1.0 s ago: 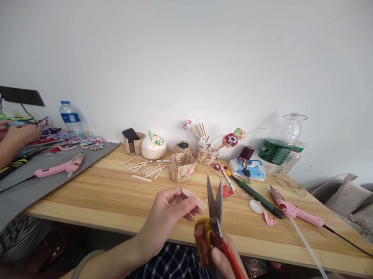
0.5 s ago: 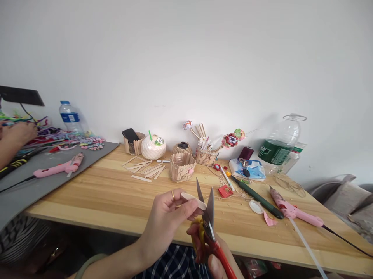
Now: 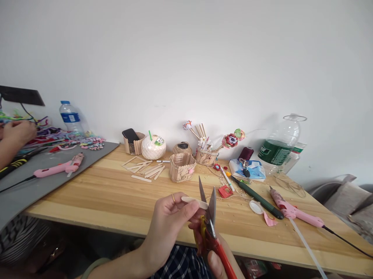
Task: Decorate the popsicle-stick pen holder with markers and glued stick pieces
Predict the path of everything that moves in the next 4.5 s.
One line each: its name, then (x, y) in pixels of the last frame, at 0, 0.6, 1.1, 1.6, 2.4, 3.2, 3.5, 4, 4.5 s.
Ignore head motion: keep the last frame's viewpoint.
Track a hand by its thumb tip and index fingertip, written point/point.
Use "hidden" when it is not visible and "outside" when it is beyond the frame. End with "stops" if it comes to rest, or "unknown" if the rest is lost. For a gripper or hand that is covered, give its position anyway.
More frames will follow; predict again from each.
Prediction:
red and yellow handled scissors: (210, 231) (211, 230) (211, 230) (211, 229) (212, 230) (213, 232) (212, 232) (217, 226) (232, 206)
left hand: (200, 201)/(202, 209) (200, 200)/(201, 209) (200, 200)/(202, 207) (199, 201)/(202, 207) (199, 199)/(201, 205) (197, 201)/(197, 206) (196, 200)/(196, 206) (197, 197)/(196, 203) (196, 203)/(194, 221)
right hand: (209, 256)/(191, 222) (211, 256)/(192, 231) (209, 257)/(196, 239) (210, 255)/(193, 233) (211, 257)/(201, 240) (208, 254)/(200, 230) (206, 254)/(199, 226) (212, 242)/(207, 248) (202, 203)/(208, 205)

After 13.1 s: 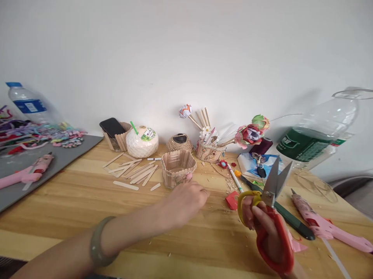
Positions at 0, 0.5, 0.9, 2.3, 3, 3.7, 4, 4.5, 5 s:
red and yellow handled scissors: (266, 206) (271, 213) (274, 212) hidden (230, 212) (235, 212) (218, 220) (214, 216) (214, 213)
tiny popsicle stick tip: hidden hidden hidden (207, 214) (204, 215) (206, 210) (200, 189) (199, 186) (197, 185)
left hand: (199, 198)/(208, 205) (225, 174)/(222, 167) (230, 180)/(231, 181) (211, 215)/(207, 215) (209, 212)/(203, 217) (209, 210)/(204, 213) (202, 189)/(200, 193) (200, 184)/(197, 192) (199, 185)/(195, 192)
right hand: (249, 203)/(251, 221) (254, 212)/(252, 224) (250, 209)/(251, 216) unknown

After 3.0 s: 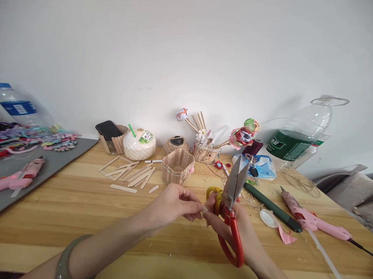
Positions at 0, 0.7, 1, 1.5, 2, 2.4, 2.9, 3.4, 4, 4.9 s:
red and yellow handled scissors: (227, 207) (233, 208) (216, 217) (211, 213) (208, 211) (205, 211) stops
tiny popsicle stick tip: (203, 212) (205, 207) (200, 187) (198, 184) (196, 183) stops
left hand: (208, 208)/(203, 213) (208, 206)/(203, 209) (201, 187)/(200, 191) (199, 182)/(196, 190) (198, 183)/(195, 190) (197, 183)/(194, 190) (197, 183)/(196, 189) stops
right hand: (202, 210)/(210, 212) (203, 210)/(213, 216) (210, 232)/(203, 227) (203, 224)/(197, 217) (199, 224)/(196, 213) (201, 222)/(196, 215) (201, 223)/(202, 224) (199, 219)/(211, 229) (196, 219)/(212, 229) (196, 217)/(212, 229)

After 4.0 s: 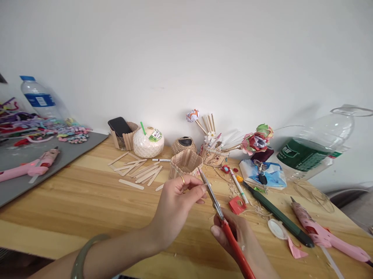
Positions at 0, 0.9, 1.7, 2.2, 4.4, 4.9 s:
red and yellow handled scissors: (221, 215) (222, 215) (235, 211) (220, 217) (242, 224) (242, 224)
tiny popsicle stick tip: (205, 187) (206, 188) (212, 192) (185, 166) (212, 155) (204, 150)
popsicle-stick pen holder with pink heart: (186, 164) (186, 164) (186, 164) (186, 164) (228, 199) (218, 191)
pink hot glue gun: (321, 234) (321, 234) (321, 234) (321, 234) hidden outside
left hand: (206, 187)/(208, 193) (208, 188)/(209, 194) (213, 191)/(212, 196) (184, 166)/(186, 170) (215, 154)/(209, 158) (207, 149)/(202, 154)
right hand: (206, 222)/(220, 234) (206, 221)/(220, 234) (217, 216)/(229, 233) (220, 227)/(223, 227) unknown

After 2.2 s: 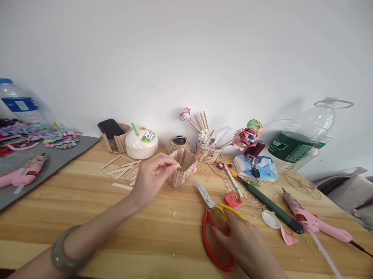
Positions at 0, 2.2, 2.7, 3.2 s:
red and yellow handled scissors: (214, 213) (235, 218) stops
tiny popsicle stick tip: (178, 165) (204, 152) (197, 148) (202, 150)
popsicle-stick pen holder with pink heart: (183, 168) (222, 194) (213, 187) (217, 180)
pink hot glue gun: (309, 222) hidden outside (348, 201)
left hand: (178, 166)/(180, 169) (207, 152)/(202, 155) (200, 147)/(195, 152) (202, 151)/(201, 154)

